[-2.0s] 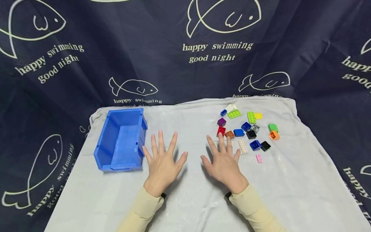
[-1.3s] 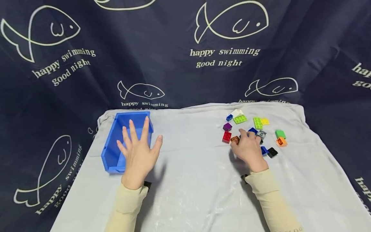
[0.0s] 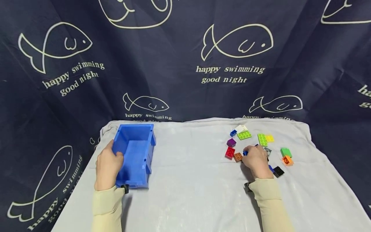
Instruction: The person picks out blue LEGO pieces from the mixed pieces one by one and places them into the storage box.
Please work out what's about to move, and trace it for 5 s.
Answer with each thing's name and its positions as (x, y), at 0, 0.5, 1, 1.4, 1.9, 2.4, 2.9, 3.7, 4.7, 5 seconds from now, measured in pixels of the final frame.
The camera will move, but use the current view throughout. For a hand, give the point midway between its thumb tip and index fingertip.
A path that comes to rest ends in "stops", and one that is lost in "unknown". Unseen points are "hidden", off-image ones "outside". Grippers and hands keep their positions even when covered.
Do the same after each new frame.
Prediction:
blue square LEGO brick: (246, 153) (246, 154) (249, 152) (249, 150) (241, 148) (223, 142) (202, 134) (156, 124) hidden hidden
right hand: (249, 155) (249, 156) (251, 154) (250, 150) (243, 148) (226, 142) (203, 134) (156, 125) (126, 133) (127, 137)

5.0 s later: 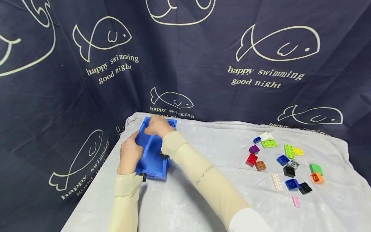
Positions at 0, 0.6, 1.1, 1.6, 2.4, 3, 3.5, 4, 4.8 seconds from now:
right hand: (154, 130) (154, 135) (154, 134) (155, 136) (155, 135) (154, 133) (156, 130) (158, 127) (171, 119)

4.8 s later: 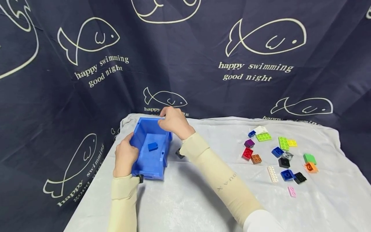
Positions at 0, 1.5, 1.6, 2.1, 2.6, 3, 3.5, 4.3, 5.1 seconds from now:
right hand: (164, 118) (201, 121) (205, 121) (216, 124) (225, 127) (238, 127) (251, 130) (253, 138) (253, 139)

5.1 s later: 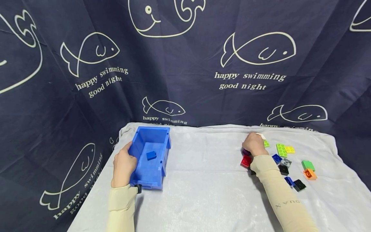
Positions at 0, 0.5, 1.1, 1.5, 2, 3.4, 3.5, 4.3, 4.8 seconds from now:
small blue LEGO brick: hidden hidden hidden (240, 134) (232, 137) (202, 142) (198, 143) (172, 148) (162, 145)
right hand: (251, 145) (250, 145) (248, 140) (243, 136) (234, 138) (204, 144) (200, 146) (174, 151) (163, 147)

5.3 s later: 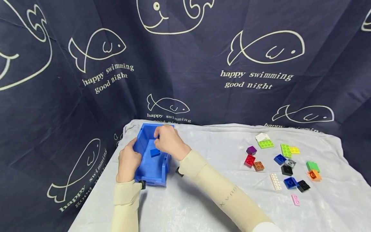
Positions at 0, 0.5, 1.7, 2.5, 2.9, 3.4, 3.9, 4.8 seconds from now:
small blue LEGO brick: (158, 137) hidden hidden hidden hidden (158, 145) stops
right hand: (160, 139) (156, 135) (153, 139) (153, 141) (153, 141) (155, 137) (154, 131) (185, 124)

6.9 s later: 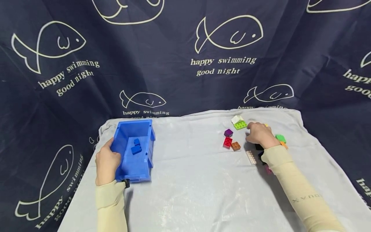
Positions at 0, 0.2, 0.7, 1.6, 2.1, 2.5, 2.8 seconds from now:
dark blue square LEGO brick: hidden hidden hidden (242, 129) (225, 123) (203, 120) (190, 119)
right hand: (252, 133) (253, 135) (253, 138) (246, 131) (228, 124) (207, 121) (193, 120)

